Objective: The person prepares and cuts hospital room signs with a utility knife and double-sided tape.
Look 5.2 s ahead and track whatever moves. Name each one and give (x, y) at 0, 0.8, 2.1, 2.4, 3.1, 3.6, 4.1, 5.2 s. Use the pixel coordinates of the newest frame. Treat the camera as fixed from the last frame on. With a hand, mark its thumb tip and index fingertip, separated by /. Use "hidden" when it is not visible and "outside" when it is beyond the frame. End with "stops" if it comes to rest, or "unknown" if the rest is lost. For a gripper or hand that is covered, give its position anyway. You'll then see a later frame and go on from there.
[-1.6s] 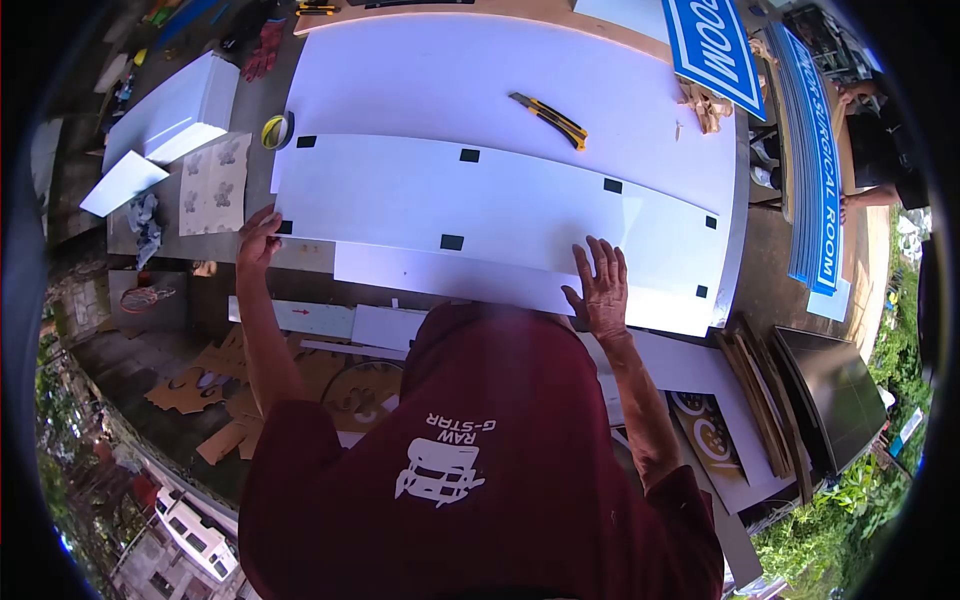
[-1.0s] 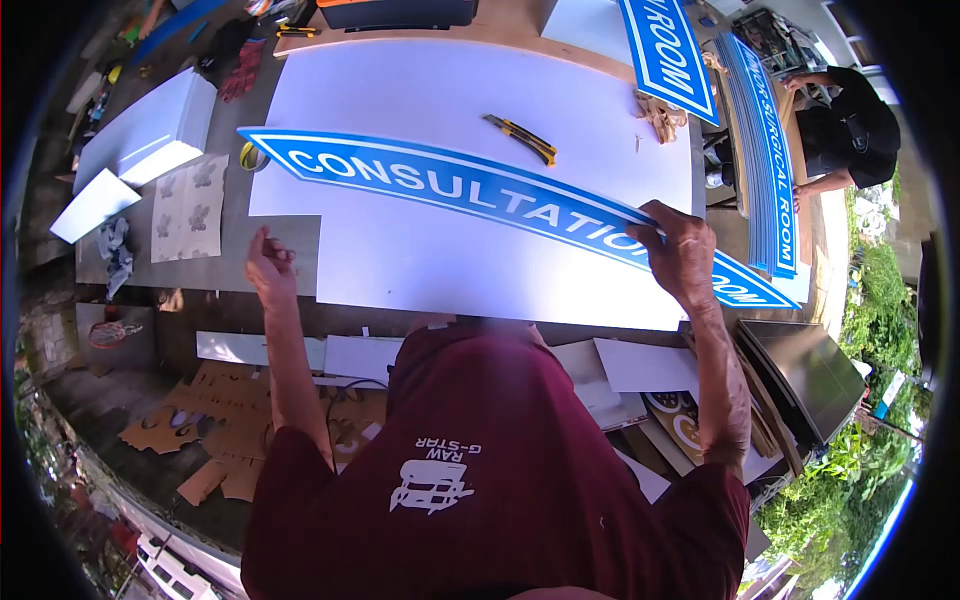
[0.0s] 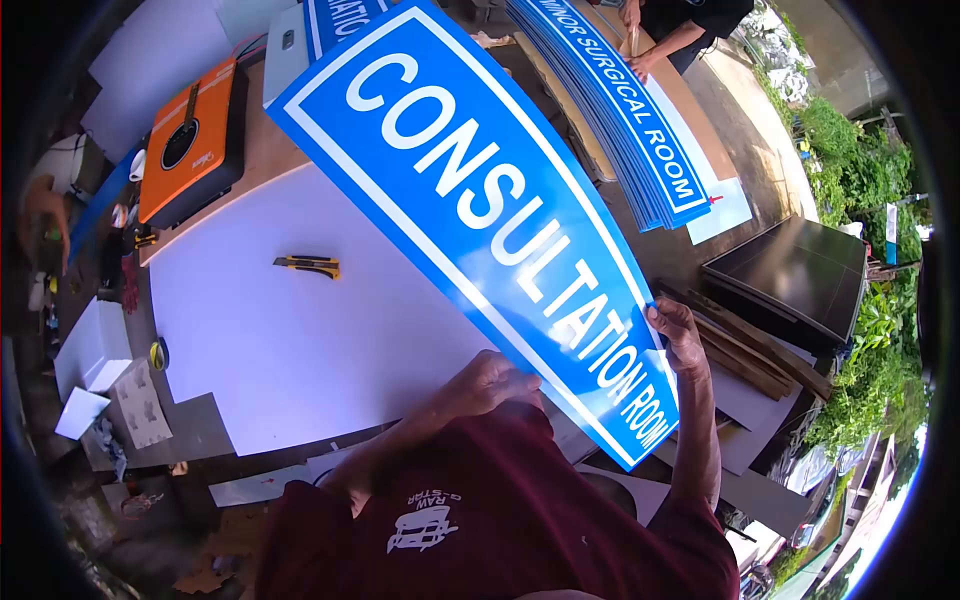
blue Consultation Room sign: (518, 240) (671, 192) (621, 88) (609, 81) stops
blue Consultation Room sign: (342, 18) (342, 18) (342, 18) (377, 42) (361, 62) (417, 72) (469, 148) (323, 363)
left hand: (534, 378)/(544, 377) (574, 299)/(573, 301) (456, 198)/(441, 204) (363, 141)/(362, 147) (369, 167)/(369, 159) (347, 186)/(363, 181) (393, 147)/(418, 129) (256, 398)/(277, 374)
right hand: (646, 311)/(643, 314) (719, 202)/(704, 207) (638, 63)/(636, 65) (561, 55)/(552, 65) (407, 65)/(398, 77) (472, 85)/(458, 78) (636, 245)/(624, 235) (466, 368)/(434, 359)

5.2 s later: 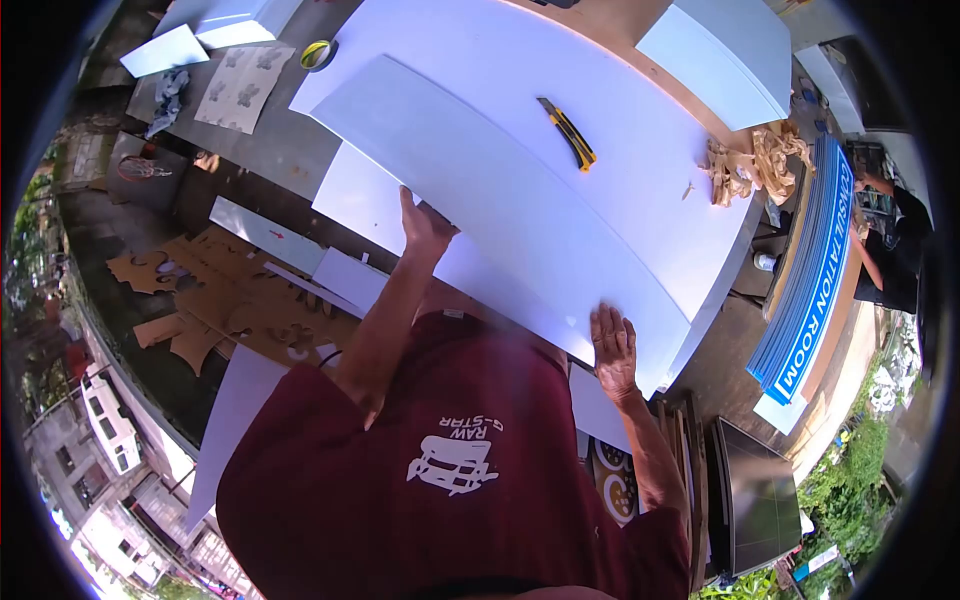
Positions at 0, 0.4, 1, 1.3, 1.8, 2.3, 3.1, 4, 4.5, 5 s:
blue Consultation Room sign: (502, 217) (508, 218) (484, 191) stops
roll of double-sided tape: (318, 55) (318, 55) (318, 55) (317, 48) (324, 71) (316, 97) (322, 37) (328, 32) (320, 29) (310, 46)
left hand: (408, 183)/(446, 182) (447, 203)/(461, 227) (323, 69)/(312, 49) (324, 64)/(319, 56) (315, 95)/(310, 89) (327, 96)/(337, 95) (329, 63)/(330, 49) (323, 65)/(338, 27) (324, 59)/(335, 22) (319, 58)/(334, 41)
right hand: (605, 340)/(598, 313) (603, 338)/(604, 306) (525, 256)/(528, 239) (411, 182)/(416, 169) (336, 88)/(343, 70) (347, 101)/(352, 100) (337, 75)/(340, 60) (312, 89)/(307, 68) (302, 83)/(298, 68) (355, 52)/(358, 50)

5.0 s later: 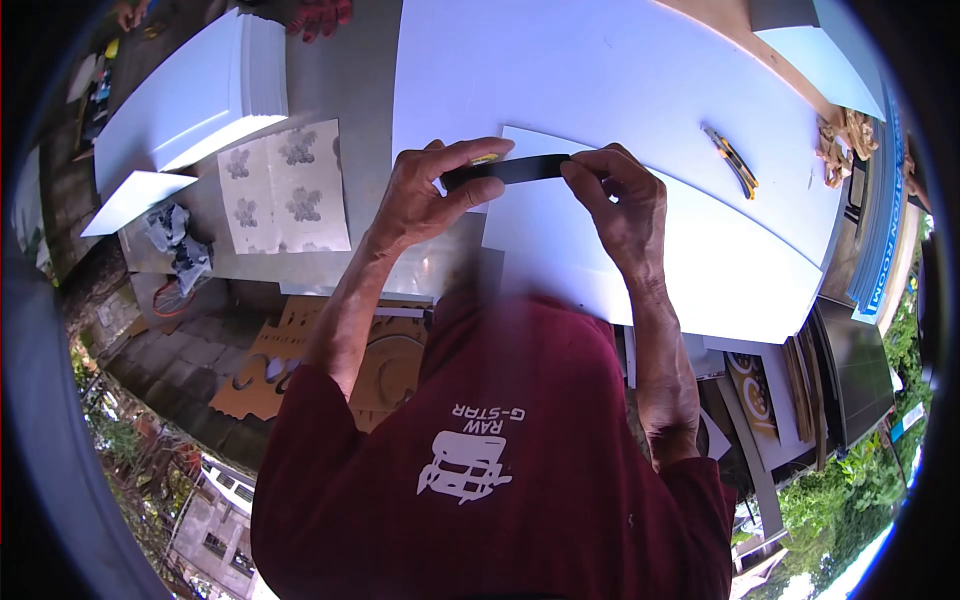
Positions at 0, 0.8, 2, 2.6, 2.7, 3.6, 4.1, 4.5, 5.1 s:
roll of double-sided tape: (468, 168) (434, 141) (485, 136) (487, 136) (487, 137) hidden hidden hidden hidden
yellow and black utility knife: (732, 160) (732, 160) (732, 160) (732, 160) (732, 160) (732, 160) (732, 160) (730, 155) (600, 184)
left hand: (501, 188)/(506, 147) (489, 192)/(487, 172) (494, 133)/(486, 139) stops
right hand: (570, 174)/(572, 168) (562, 239)/(547, 229) (531, 145)/(540, 149) (529, 144)/(536, 150) (529, 144)/(537, 150) (530, 144)/(546, 154) (519, 153)/(556, 146) (724, 169)/(735, 151) (601, 178)/(612, 174)

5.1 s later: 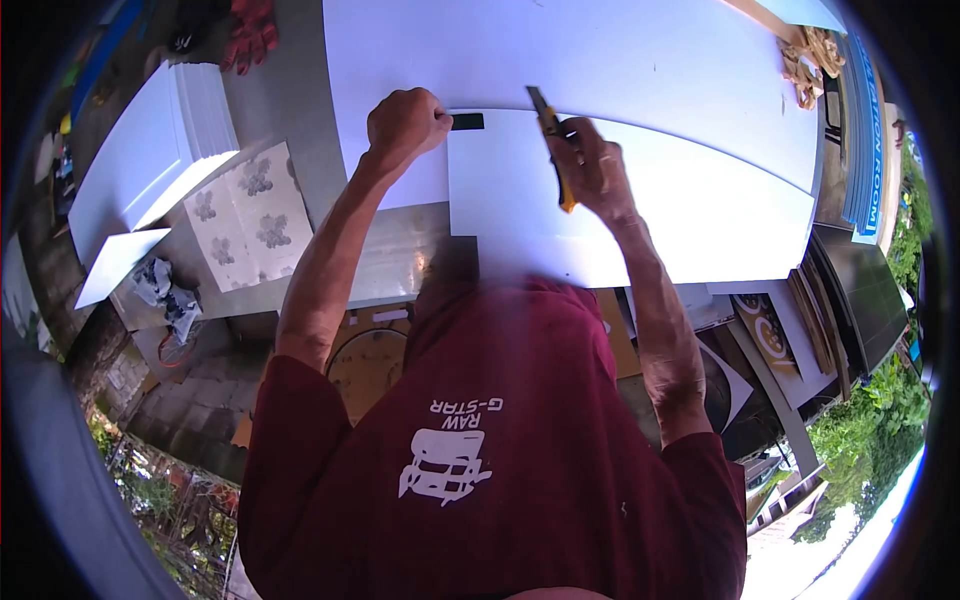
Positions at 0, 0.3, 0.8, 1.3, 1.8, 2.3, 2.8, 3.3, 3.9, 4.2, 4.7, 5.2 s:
roll of double-sided tape: hidden hidden hidden (406, 144) (319, 196) (370, 216) (410, 186) (398, 172) (425, 197) (421, 214) (413, 214) (430, 213)
yellow and black utility knife: (555, 147) (478, 158) (473, 155) (506, 185) (490, 187) (518, 199) (510, 228) (475, 334) (494, 207) (456, 240) (451, 226) (482, 209)
left hand: (445, 120)/(435, 120) (442, 120)/(437, 118) (441, 120)/(435, 119) (412, 97)/(420, 114) (269, 157)/(279, 176) (337, 173)/(375, 133) (453, 241)/(426, 145) (417, 208)/(391, 145) (464, 227)/(444, 205) (425, 225)/(429, 225) (379, 230)/(416, 197) (377, 213)/(402, 197)
right hand: (554, 140)/(565, 134) (476, 154)/(490, 155) (470, 156)/(485, 150) (508, 174)/(512, 175) (503, 172)/(501, 173) (485, 177)/(493, 177) (477, 210)/(484, 193) (481, 283)/(462, 271) (468, 188)/(480, 184) (437, 211)/(454, 211) (428, 185)/(431, 185) (458, 179)/(467, 174)

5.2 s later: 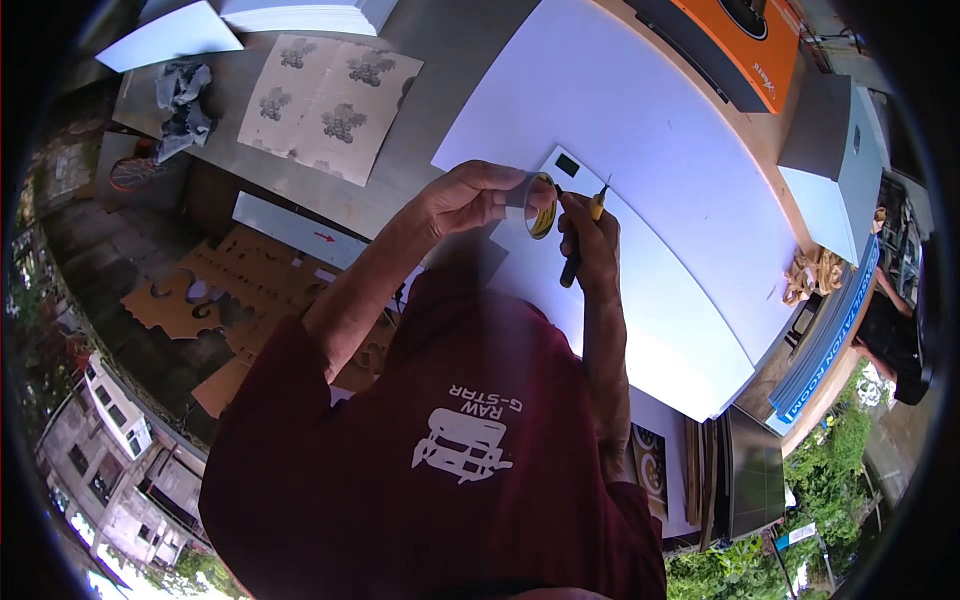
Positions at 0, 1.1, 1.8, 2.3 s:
roll of double-sided tape: (537, 206) (549, 190) (550, 197) (546, 211)
yellow and black utility knife: (586, 229) (607, 249) (600, 259) (599, 257)
left hand: (520, 173)/(541, 179) (558, 233)/(559, 215) (560, 244)/(560, 233) (560, 248)/(562, 238)
right hand: (569, 198)/(564, 200) (574, 228)/(587, 210) (574, 239)/(582, 231) (576, 244)/(581, 239)

